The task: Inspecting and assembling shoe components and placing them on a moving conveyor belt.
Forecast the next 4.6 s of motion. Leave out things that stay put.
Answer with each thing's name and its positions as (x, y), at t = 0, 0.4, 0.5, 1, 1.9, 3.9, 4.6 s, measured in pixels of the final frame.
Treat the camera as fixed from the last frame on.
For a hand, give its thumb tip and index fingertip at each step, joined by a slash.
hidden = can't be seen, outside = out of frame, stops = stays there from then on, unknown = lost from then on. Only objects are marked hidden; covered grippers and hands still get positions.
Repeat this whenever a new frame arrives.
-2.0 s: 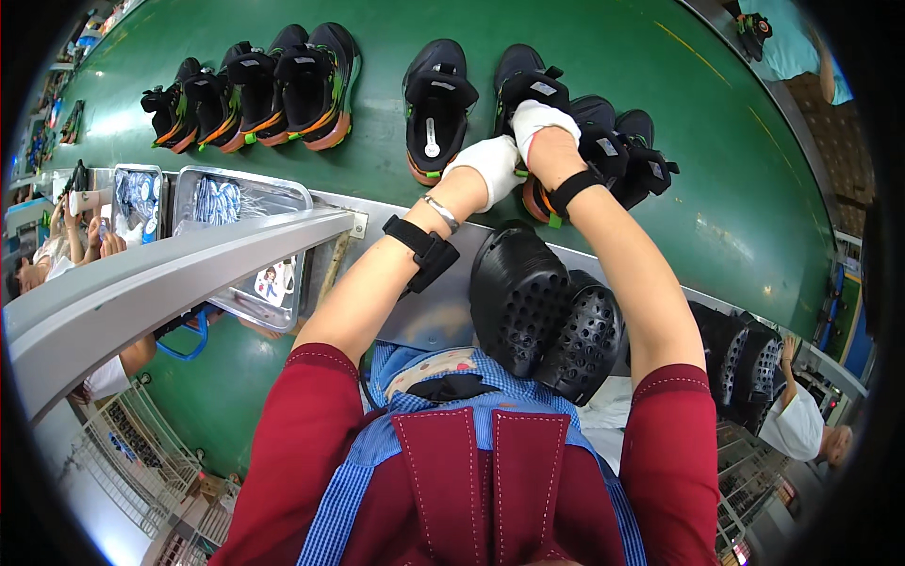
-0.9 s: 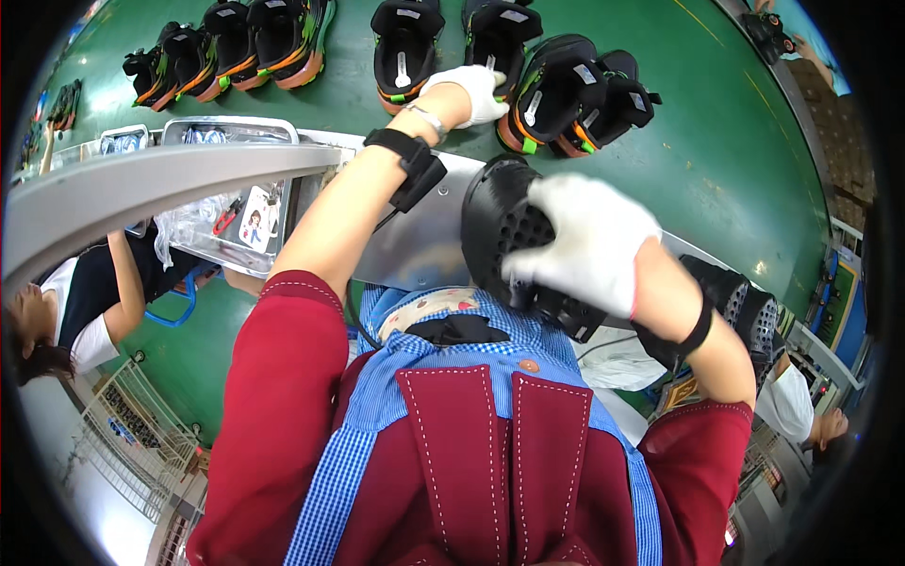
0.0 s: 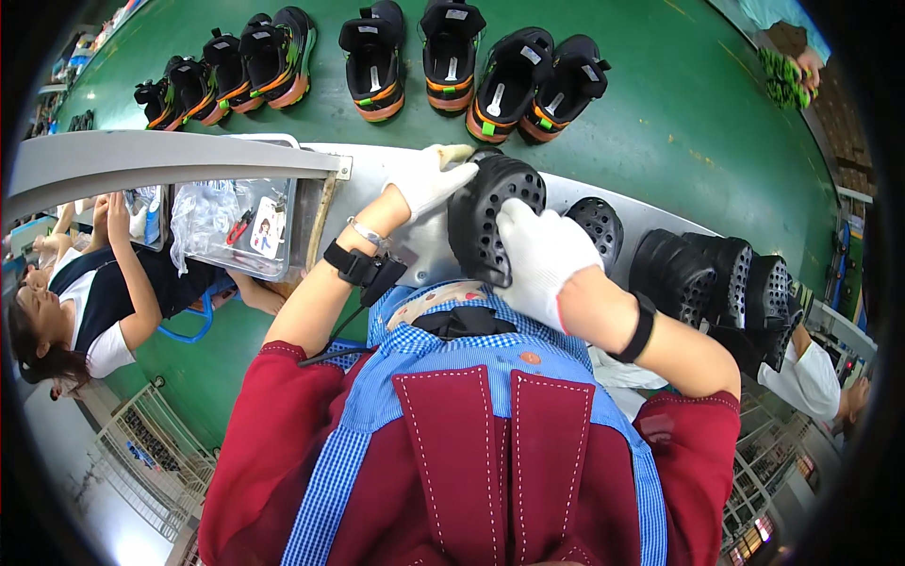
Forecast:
black sneaker with orange and green sole: (508, 85) (508, 85) (508, 85) (508, 85) (504, 70) (562, 153) (562, 153)
black perforated plastic shoe insert: (502, 219) (502, 144) (501, 115) (518, 117) hidden hidden hidden
black perforated plastic shoe insert: hidden hidden hidden hidden hidden (551, 155) (673, 260)
left hand: (475, 167)/(466, 147) (493, 82)/(526, 79) (482, 65)/(502, 59) (487, 127)/(483, 104) (531, 165)/(520, 154) (520, 146)/(522, 136) (633, 281)/(620, 287)
right hand: (505, 276)/(513, 231) (523, 211)/(533, 112) (512, 183)/(528, 123) (531, 130)/(554, 148) (522, 103)/(526, 99) (618, 300)/(614, 292) (695, 286)/(700, 238)

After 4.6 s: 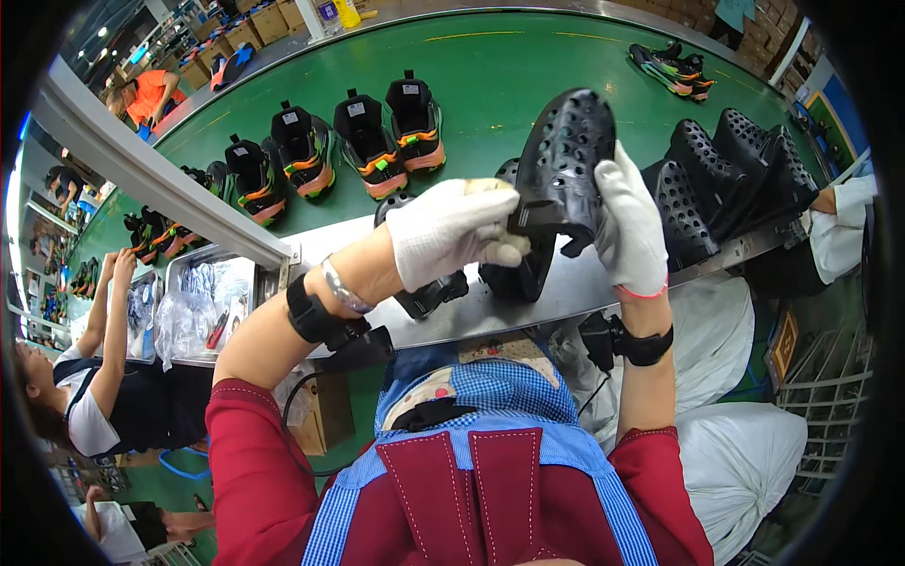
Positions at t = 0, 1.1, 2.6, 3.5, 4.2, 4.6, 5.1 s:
black sneaker with orange and green sole: (369, 144) (369, 144) (369, 144) (350, 131) (402, 123) (391, 112) (391, 112)
black sneaker with orange and green sole: (414, 125) (414, 125) (414, 125) (399, 126) (443, 112) (430, 103) (430, 103)
black perforated plastic shoe insert: (568, 163) (543, 207) (543, 207) (543, 207) (543, 207) (532, 200) (547, 196)
left hand: (513, 195)/(509, 218) (351, 408)/(348, 411) (396, 418)/(389, 420) (401, 168)/(389, 137) (450, 139)/(437, 137) (410, 168)/(418, 143) (485, 210)/(477, 163)
right hand: (607, 157)/(593, 133) (558, 398)/(553, 395) (580, 326)/(585, 338) (591, 250)/(577, 236) (562, 225)/(577, 202) (508, 269)/(514, 213) (554, 272)/(571, 200)

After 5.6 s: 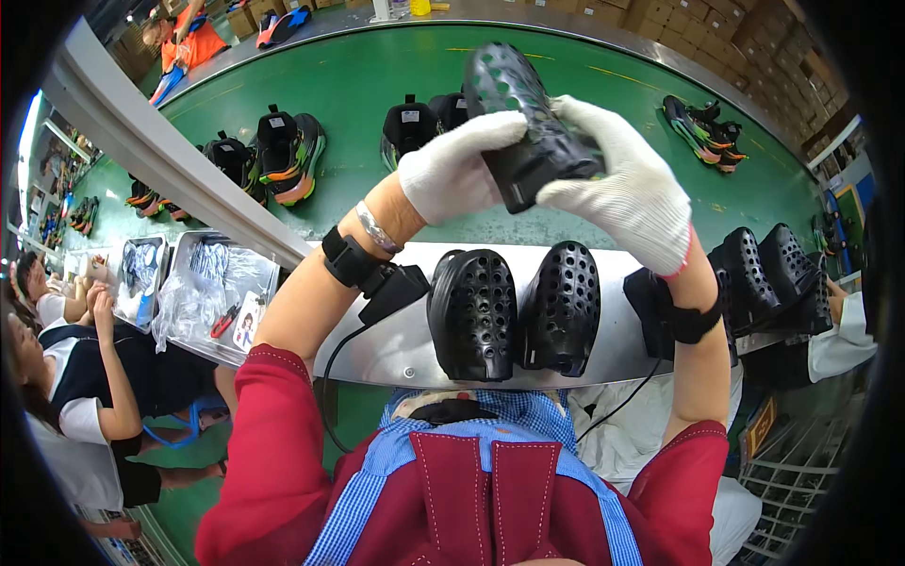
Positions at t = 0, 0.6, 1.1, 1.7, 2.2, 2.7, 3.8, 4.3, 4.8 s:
black sneaker with orange and green sole: (450, 113) (450, 113) (450, 113) (450, 113) (456, 130) (533, 163) (497, 183) stops
black perforated plastic shoe insert: (526, 125) (502, 111) (504, 120) (524, 171) (590, 161) (558, 189) hidden hidden hidden
left hand: (510, 122)/(556, 119) (506, 142)/(513, 122) (483, 102)/(503, 102) (525, 151)/(529, 162) (459, 173)/(451, 171) (536, 230)/(534, 221) (512, 238)/(501, 234) (500, 238)/(491, 230) (493, 232)/(477, 228)
right hand: (540, 193)/(562, 110) (502, 156)/(514, 167) (519, 173)/(542, 172) (532, 203)/(568, 199) (587, 185)/(600, 201) (560, 201)/(577, 224) (494, 185)/(486, 166) (488, 174)/(482, 161) (488, 173)/(499, 181)

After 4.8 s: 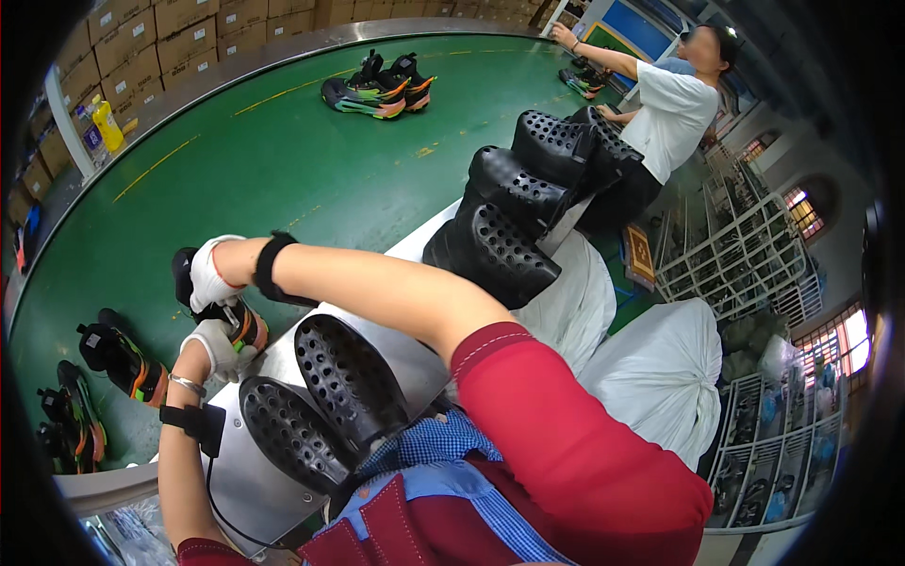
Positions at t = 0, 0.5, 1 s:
left hand: (248, 352)/(236, 358) (246, 350)/(237, 349) (188, 309)/(184, 316)
right hand: (199, 310)/(216, 304) (358, 332)/(360, 322) (430, 350)/(425, 345)

